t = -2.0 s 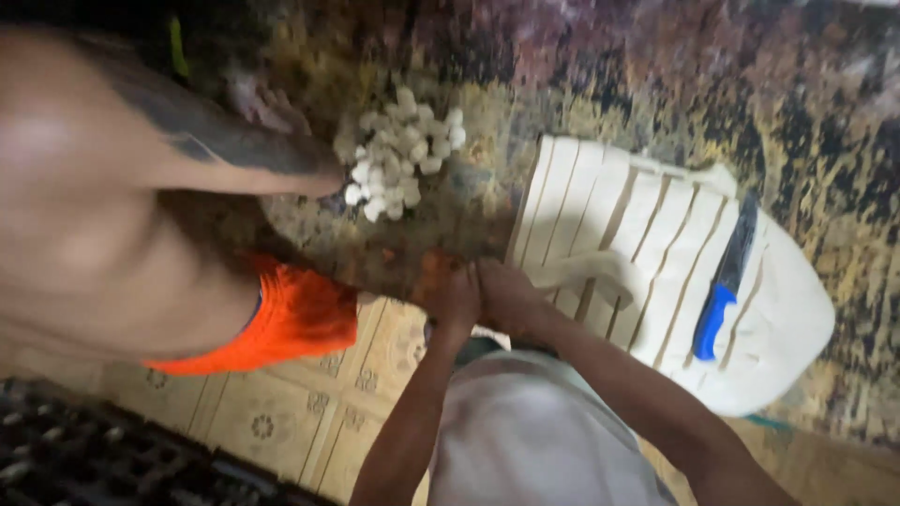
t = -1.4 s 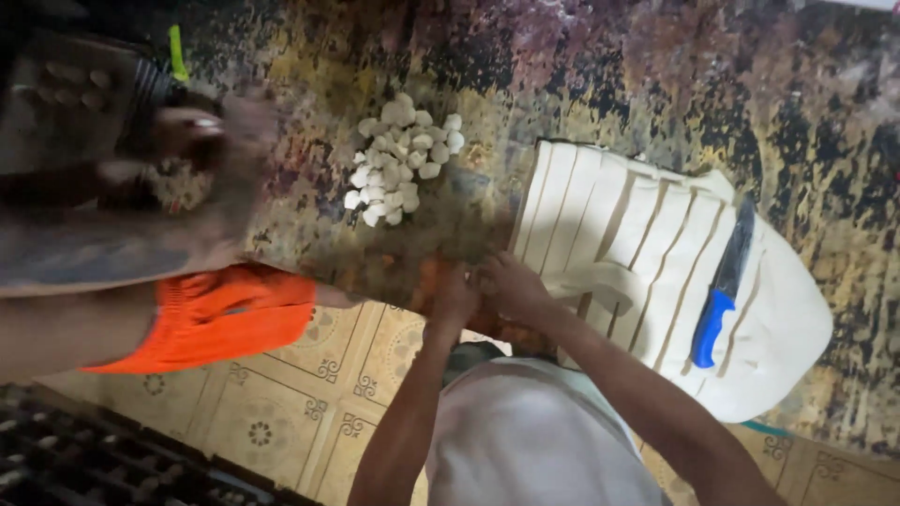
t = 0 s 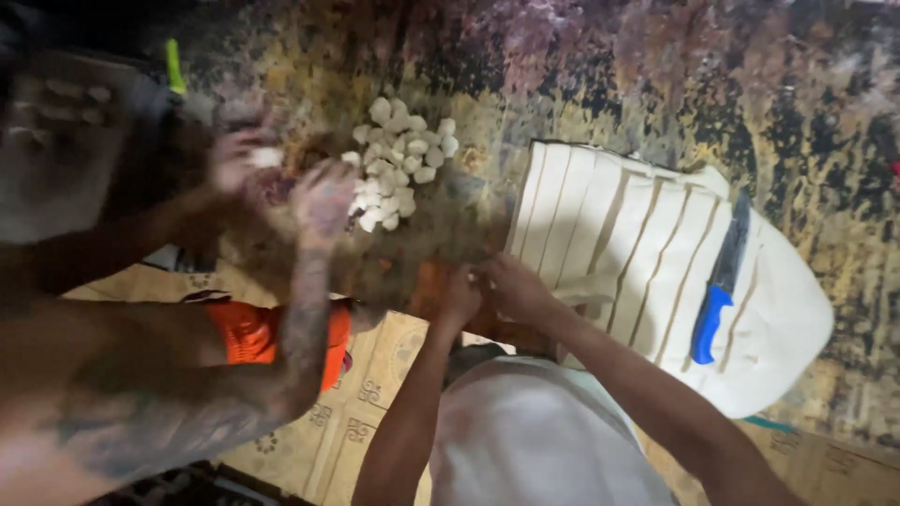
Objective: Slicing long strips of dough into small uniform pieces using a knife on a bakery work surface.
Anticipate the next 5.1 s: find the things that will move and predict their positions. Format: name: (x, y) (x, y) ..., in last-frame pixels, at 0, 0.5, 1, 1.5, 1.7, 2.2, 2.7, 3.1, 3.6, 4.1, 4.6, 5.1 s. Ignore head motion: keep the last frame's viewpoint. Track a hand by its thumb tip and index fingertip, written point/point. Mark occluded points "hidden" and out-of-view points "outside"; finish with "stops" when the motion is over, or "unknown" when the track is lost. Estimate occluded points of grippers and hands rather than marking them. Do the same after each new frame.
long dough strip: (577, 288) (530, 286) (542, 286) (545, 295) (545, 290) (529, 282) (492, 252) (534, 280) (480, 279) (478, 271) hidden hidden
left hand: (476, 281)/(487, 274) (448, 220)/(421, 199) (461, 258)/(460, 280) (472, 282)/(471, 284) (464, 262)/(467, 288) (478, 283)/(481, 271) (451, 231)/(430, 209) (475, 260)/(472, 287) (475, 286)/(473, 270) (443, 230)/(425, 208) (471, 262)/(472, 285) (474, 296)/(472, 279)
right hand: (490, 300)/(484, 272) (462, 263)/(474, 268) (471, 300)/(474, 290) (485, 300)/(482, 284) (472, 302)/(478, 293) (487, 293)/(480, 267) (479, 279)/(482, 257) (486, 294)/(484, 283) (482, 294)/(475, 268) (465, 266)/(481, 271) (477, 300)/(479, 283) (472, 317)/(470, 285)

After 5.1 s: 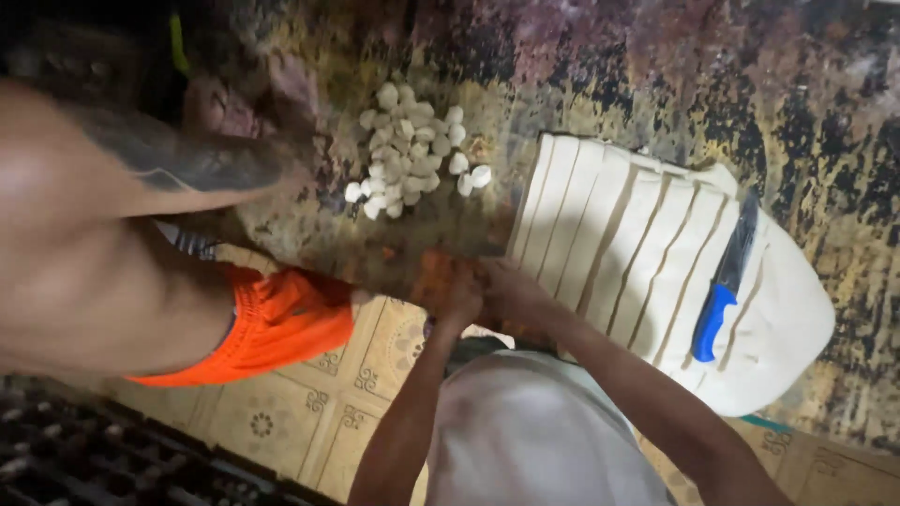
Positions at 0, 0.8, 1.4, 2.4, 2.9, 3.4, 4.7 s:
blue-handled knife: (724, 280) (724, 280) (724, 280) (847, 294) (867, 281) stops
long dough strip: (622, 249) (622, 249) (622, 249) (664, 235) (557, 277) (502, 298) (586, 263)
left hand: (476, 286)/(475, 268) (478, 287)/(481, 275) (480, 247)/(457, 229) (693, 195)/(682, 177) (480, 281)/(464, 262) (457, 283)/(449, 269) (486, 317)/(484, 320)
right hand: (474, 307)/(473, 274) (474, 309)/(472, 277) (506, 241)/(501, 263) (853, 323)/(877, 303) (638, 317)/(663, 298) (546, 351)/(550, 322) (486, 335)/(478, 310)

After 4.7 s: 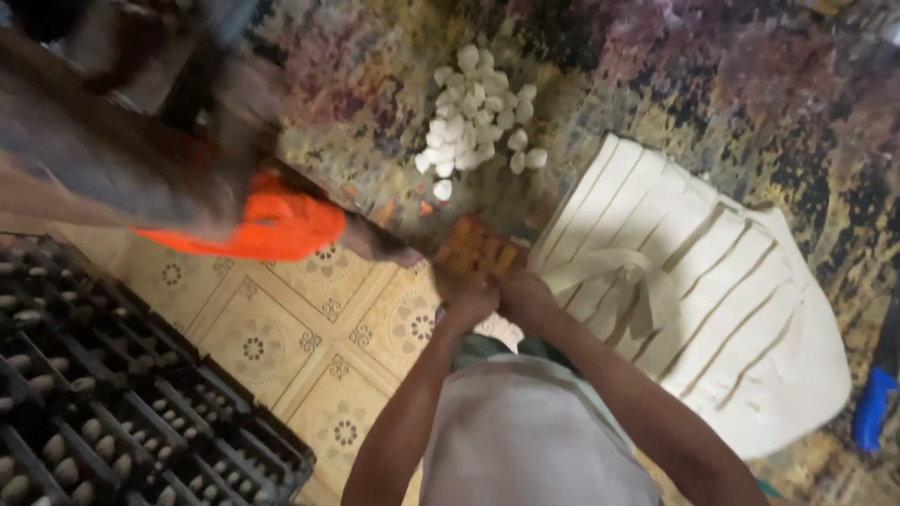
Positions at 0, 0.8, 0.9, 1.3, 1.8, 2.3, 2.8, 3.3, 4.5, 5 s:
long dough strip: (616, 263) (634, 257) (629, 266) (629, 262) (641, 261) (631, 262) (641, 265) (638, 276) (623, 276) (626, 287)
left hand: (506, 287)/(502, 290) (494, 256)/(492, 238) (504, 270)/(505, 260) (499, 260)/(494, 288) (496, 238)/(489, 222) (476, 230)/(467, 221) (505, 245)/(501, 247) (503, 259)/(497, 245) (470, 205)/(454, 205) (501, 244)/(494, 258)
right hand: (499, 308)/(497, 283) (498, 286)/(494, 261) (498, 292)/(498, 269) (495, 308)/(499, 284) (496, 258)/(511, 243) (484, 293)/(494, 281) (498, 295)/(509, 266) (498, 282)/(498, 252) (472, 283)/(484, 264) (499, 287)/(514, 275)

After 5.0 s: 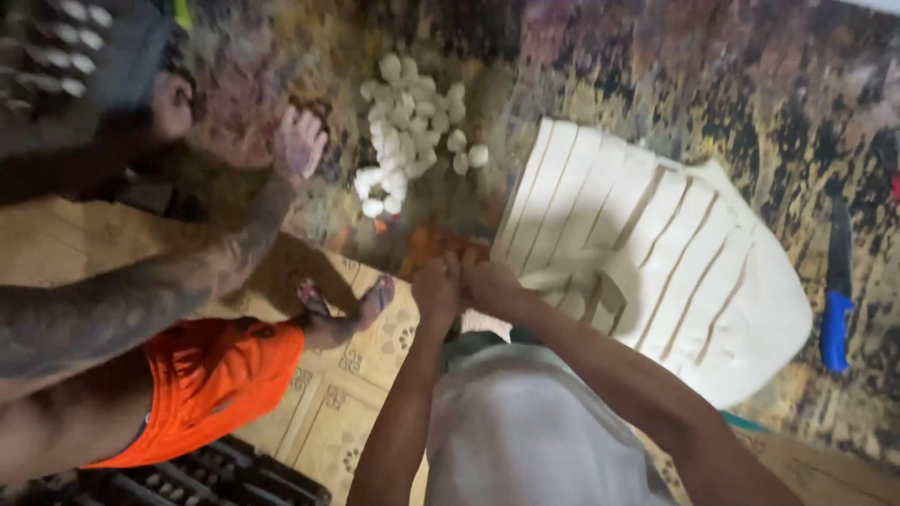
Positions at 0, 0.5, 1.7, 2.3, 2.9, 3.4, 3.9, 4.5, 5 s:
long dough strip: (584, 264) (585, 262) (590, 278) (573, 265) (562, 283) (552, 276) (540, 262) (547, 275) (536, 264)
left hand: (455, 246)/(451, 262) (470, 273)/(466, 270) (450, 230)/(422, 210) (461, 227)/(452, 230) (475, 242)/(469, 260) (473, 260)/(488, 249) (465, 215)/(448, 202) (483, 238)/(478, 261) (485, 260)/(486, 242)
right hand: (462, 290)/(475, 274) (474, 292)/(468, 266) (460, 261)/(456, 251) (471, 292)/(476, 271) (484, 279)/(489, 274) (475, 292)/(472, 248) (475, 266)/(482, 252) (484, 279)/(488, 264) (486, 277)/(480, 238)

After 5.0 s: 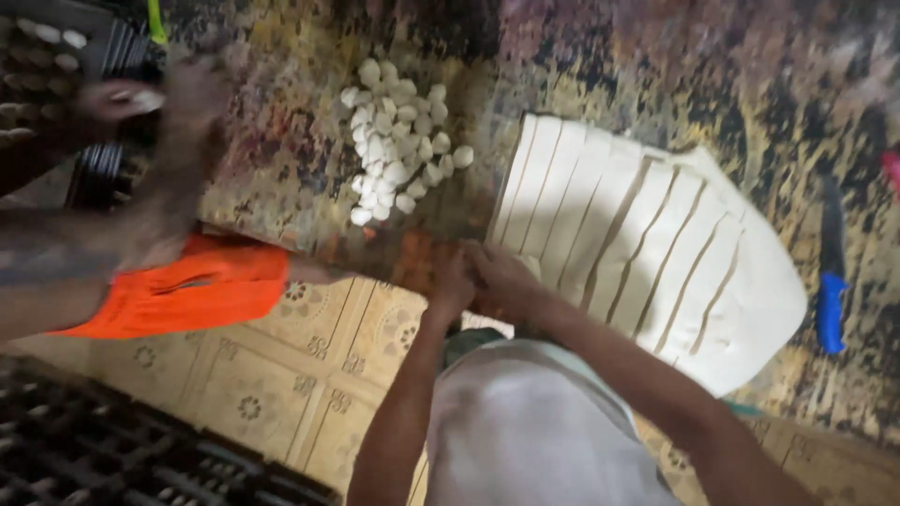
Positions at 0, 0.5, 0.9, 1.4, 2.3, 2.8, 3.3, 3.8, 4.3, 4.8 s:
long dough strip: (525, 267) (475, 268) (495, 249) hidden hidden (473, 285) (464, 269) (455, 255) hidden hidden
long dough strip: (626, 242) (626, 242) (626, 242) (626, 242) (626, 242) (626, 242) (626, 242) (626, 242) (652, 224) (658, 235)
left hand: (474, 265)/(474, 247) (441, 210)/(429, 204) (480, 250)/(480, 263) (474, 250)/(460, 213) (485, 269)/(477, 249) (449, 219)/(441, 235) (491, 269)/(495, 281) (434, 238)/(409, 209) (633, 287)/(616, 291) (703, 181)/(697, 167)
right hand: (475, 283)/(467, 244) (474, 287)/(469, 271) (476, 298)/(484, 263) (483, 279)/(480, 234) (468, 293)/(471, 264) (471, 293)/(479, 285) (498, 306)/(497, 287) (435, 269)/(449, 274) (689, 275)/(691, 262) (621, 305)/(655, 275)

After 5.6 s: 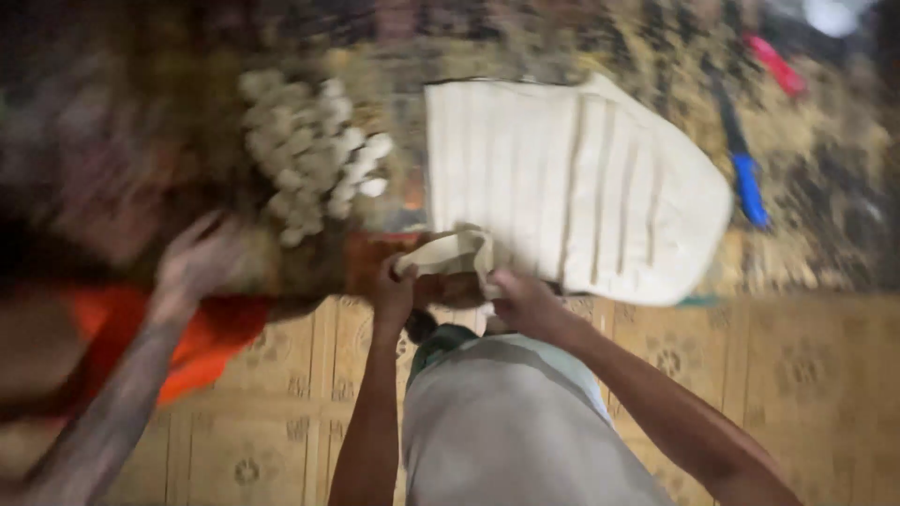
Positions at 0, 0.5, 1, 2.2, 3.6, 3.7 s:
long dough strip: (457, 249) (548, 192) (521, 207) (527, 196) (537, 197) (536, 197)
left hand: (416, 267)/(402, 258) (436, 261)/(432, 271) (371, 248)/(344, 242) (416, 266)/(423, 284) (426, 266)/(433, 279) (422, 263)/(424, 276)
right hand: (495, 306)/(498, 289) (454, 302)/(437, 268) (413, 309)/(413, 287) (441, 302)/(434, 283) (447, 297)/(441, 279) (443, 295)/(446, 284)

